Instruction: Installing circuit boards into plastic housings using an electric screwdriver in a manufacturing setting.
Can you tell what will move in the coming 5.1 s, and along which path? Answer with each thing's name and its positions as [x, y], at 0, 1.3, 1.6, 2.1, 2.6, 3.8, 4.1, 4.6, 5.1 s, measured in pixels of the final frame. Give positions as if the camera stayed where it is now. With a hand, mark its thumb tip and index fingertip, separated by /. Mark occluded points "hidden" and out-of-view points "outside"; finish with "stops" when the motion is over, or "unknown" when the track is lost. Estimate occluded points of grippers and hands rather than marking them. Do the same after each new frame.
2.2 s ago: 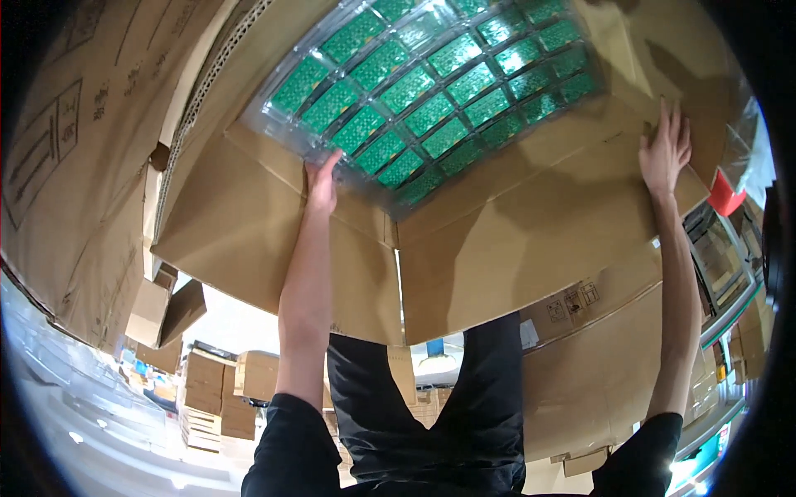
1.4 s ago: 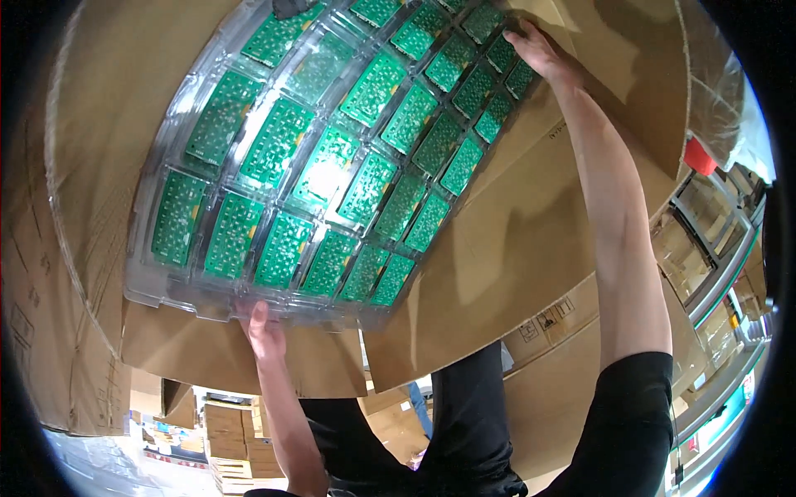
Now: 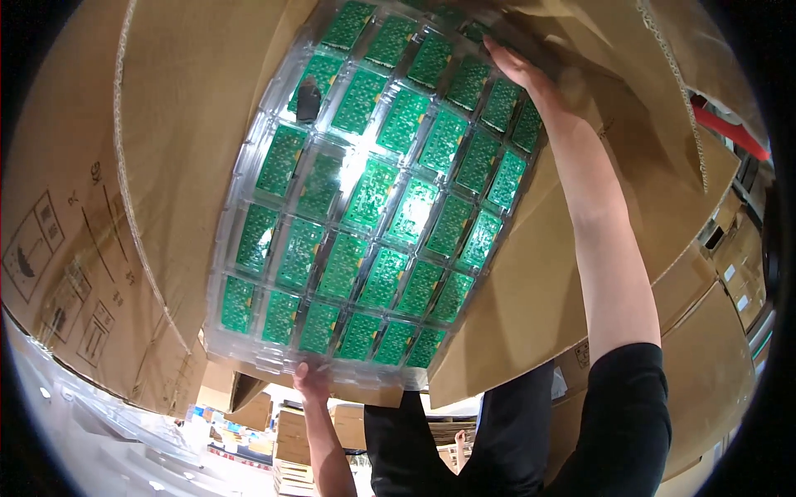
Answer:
stack of clear plastic trays of circuit boards: [373, 196] [383, 183] [383, 183] [386, 187] [392, 184] [395, 120] [396, 123] [411, 114] [413, 115]
small dark tape-wrapped block: [307, 99] [303, 111] [304, 116] [303, 115] [301, 109] [448, 36] [470, 38] [516, 43] [519, 41]
green circuit board: [507, 179] [498, 178] [498, 180] [502, 177] [513, 176] [479, 218] [482, 216] [496, 216] [500, 218]
left hand: [300, 367]/[302, 352] [300, 383]/[302, 364] [301, 383]/[301, 362] [302, 377]/[304, 365] [306, 372]/[302, 352] [215, 164]/[219, 139] [244, 121]/[248, 100] [284, 77]/[275, 77] [276, 125]/[272, 117]
right hand: [480, 38]/[487, 44] [462, 56]/[461, 66] [461, 58]/[460, 73] [461, 58]/[463, 78] [479, 39]/[470, 52] [554, 146]/[536, 149] [557, 155]/[540, 153] [581, 164]/[570, 159] [598, 164]/[575, 156]

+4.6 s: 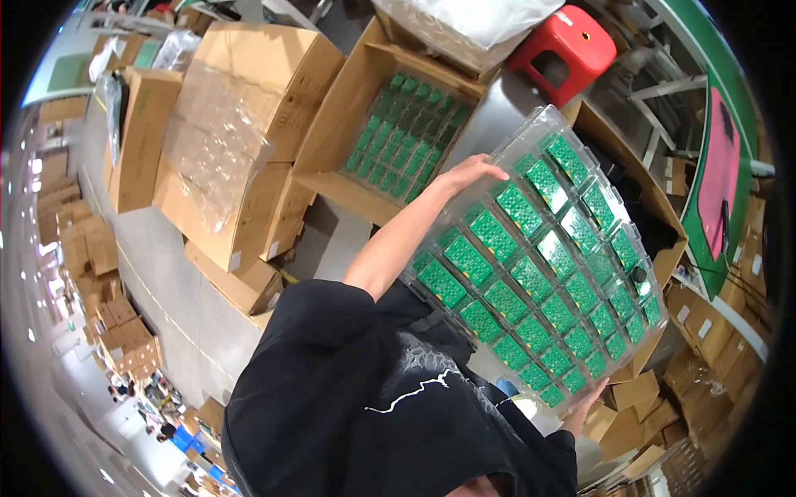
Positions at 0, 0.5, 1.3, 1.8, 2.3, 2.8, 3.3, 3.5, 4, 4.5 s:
stack of clear plastic trays of circuit boards: [541, 267] [543, 270] [555, 267] [550, 292] [545, 295] [556, 299] [589, 297] [590, 291] [587, 312] [600, 301]
small dark tape-wrapped block: [638, 273] [642, 276] [635, 306] [625, 317] [609, 345] [611, 341] [624, 378] [618, 380] [629, 371] [654, 344]
green circuit board: [535, 376] [537, 380] [509, 374] [501, 383] [490, 383] [480, 374] [489, 365] [488, 351] [496, 364] [513, 340]
left hand: [504, 175]/[489, 161] [475, 202]/[464, 186] [506, 180]/[497, 163] [522, 151]/[515, 160] [562, 159]/[558, 162] [576, 152]/[563, 160] [616, 151]/[615, 151] [622, 157]/[623, 156] [606, 137]/[607, 141] [598, 98]/[604, 106]
right hand: [608, 381]/[602, 372] [618, 388]/[609, 373] [576, 390]/[571, 376] [563, 408]/[556, 393] [528, 421]/[516, 407] [527, 419]/[523, 396] [514, 425]/[518, 408] [508, 421]/[515, 404] [534, 422]/[543, 404] [560, 401]/[567, 384]

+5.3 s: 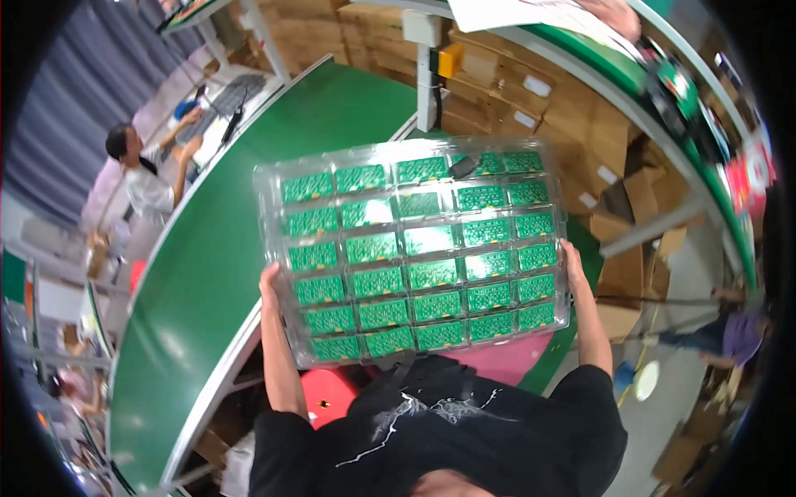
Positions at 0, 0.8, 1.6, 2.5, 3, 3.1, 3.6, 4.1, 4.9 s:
stack of clear plastic trays of circuit boards: [423, 251] [470, 247] [474, 238] [478, 240] [478, 244] [479, 244] [459, 231] stops
small dark tape-wrapped block: [464, 166] hidden [495, 197] [534, 202] [538, 204] [538, 203] [310, 265] stops
black electric screwdriver: hidden hidden hidden [521, 368] [501, 402] [502, 397] [511, 386] stops
red plastic stool: [327, 398] [327, 398] [327, 398] [327, 398] [327, 398] [327, 398] [327, 398] [327, 398] [306, 406]
green circuit board: [493, 326] [533, 332] [514, 318] [495, 308] stops
left hand: [275, 265]/[285, 261] [384, 186]/[393, 189] [392, 170]/[381, 162] [425, 273]/[425, 284] [423, 273]/[423, 287] [424, 274]/[421, 287] [385, 317]/[394, 320] [294, 336]/[302, 333] [338, 386]/[341, 387]
right hand: [561, 241]/[551, 245] [601, 287]/[592, 289] [584, 304]/[576, 309] [516, 383]/[535, 364] [508, 428]/[523, 411] [514, 423]/[527, 406] [529, 252]/[539, 235] [551, 199]/[552, 185] [329, 297]/[318, 283]

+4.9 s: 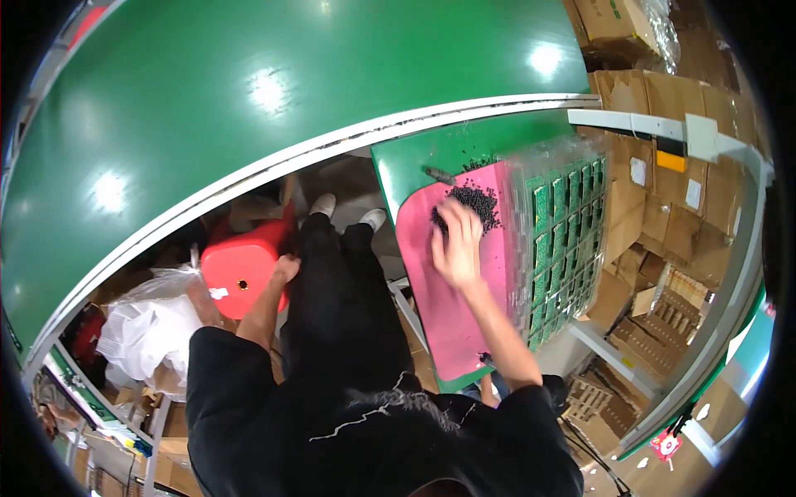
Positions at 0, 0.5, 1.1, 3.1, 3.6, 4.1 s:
red plastic stool: [246, 271] [238, 282] [271, 296] hidden [317, 249] [317, 249]
black plastic housing: hidden hidden hidden [401, 435] [476, 425] [451, 349]
left hand: [297, 259]/[295, 257] [284, 300]/[284, 290] [305, 222]/[308, 224] [354, 427]/[360, 468] [518, 403]/[533, 409] [476, 309]/[484, 301]
right hand: [442, 230]/[444, 207] [447, 301]/[451, 288] [430, 304]/[432, 290] [380, 433]/[384, 434] [420, 453]/[420, 456] [470, 389]/[480, 389]

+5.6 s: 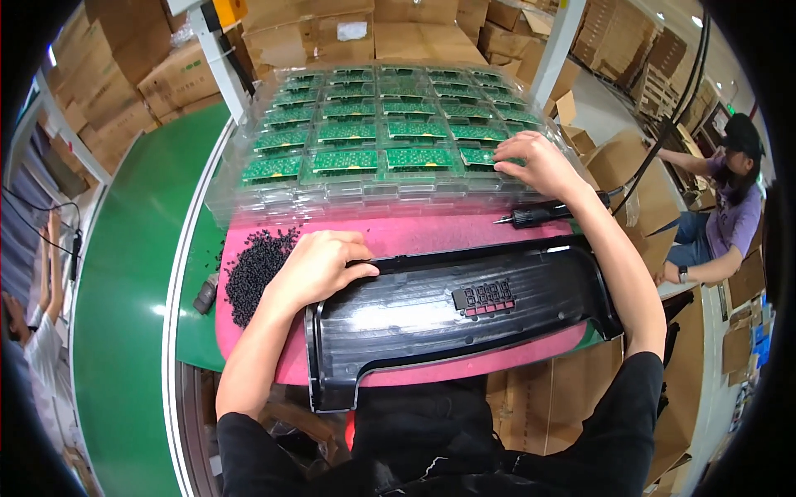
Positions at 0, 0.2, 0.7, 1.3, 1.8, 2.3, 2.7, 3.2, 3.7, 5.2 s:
black electric screwdriver: [553, 211] [553, 211] [553, 211] [553, 211] [553, 211] [553, 211] [553, 211] [553, 211] [553, 211] [531, 189]
black plastic housing: [458, 308] [457, 310] [439, 314] stops
green circuit board: [481, 157] [486, 157] [430, 253] [413, 273] [405, 261] [469, 254] [465, 294] stops
left hand: [375, 271]/[367, 260] [373, 272]/[364, 262] [389, 269]/[389, 220] [378, 276]/[392, 259] [357, 260]/[374, 238] [432, 261]/[428, 210] [425, 318]/[432, 277] [418, 322]/[432, 280] [418, 322]/[430, 277] [387, 247]/[394, 236]
right hand: [502, 167]/[501, 158] [509, 160]/[511, 155] [461, 243]/[465, 233] [494, 350]/[494, 309] [465, 342]/[471, 318] [503, 286]/[527, 236] [499, 308]/[498, 270] [496, 309]/[495, 273] [494, 309]/[492, 272] [581, 157]/[554, 148]

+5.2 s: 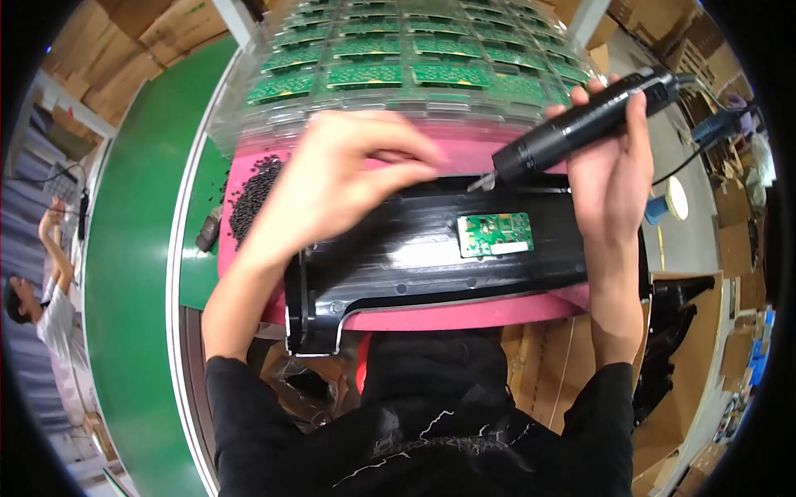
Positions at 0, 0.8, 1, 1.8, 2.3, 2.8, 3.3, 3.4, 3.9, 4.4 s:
black electric screwdriver: [582, 125] [608, 197] [629, 182] [593, 220] [595, 231] [608, 194] [592, 213] [593, 217] [585, 227] [572, 238]
left hand: [417, 172]/[425, 160] [478, 188]/[487, 179] [473, 192]/[488, 178] [479, 243]/[497, 213] [484, 242]/[490, 226] [467, 249]/[469, 233] [478, 243]/[474, 224] [478, 244]/[472, 223] [488, 263]/[498, 217] [489, 298]/[509, 247]
right hand: [645, 101]/[615, 84] [704, 188]/[659, 136] [650, 159]/[605, 147] [700, 219]/[669, 186] [701, 261]/[680, 214] [696, 190]/[645, 150] [701, 230]/[664, 186] [702, 235]/[668, 192] [690, 252]/[659, 206] [670, 299]/[636, 234]

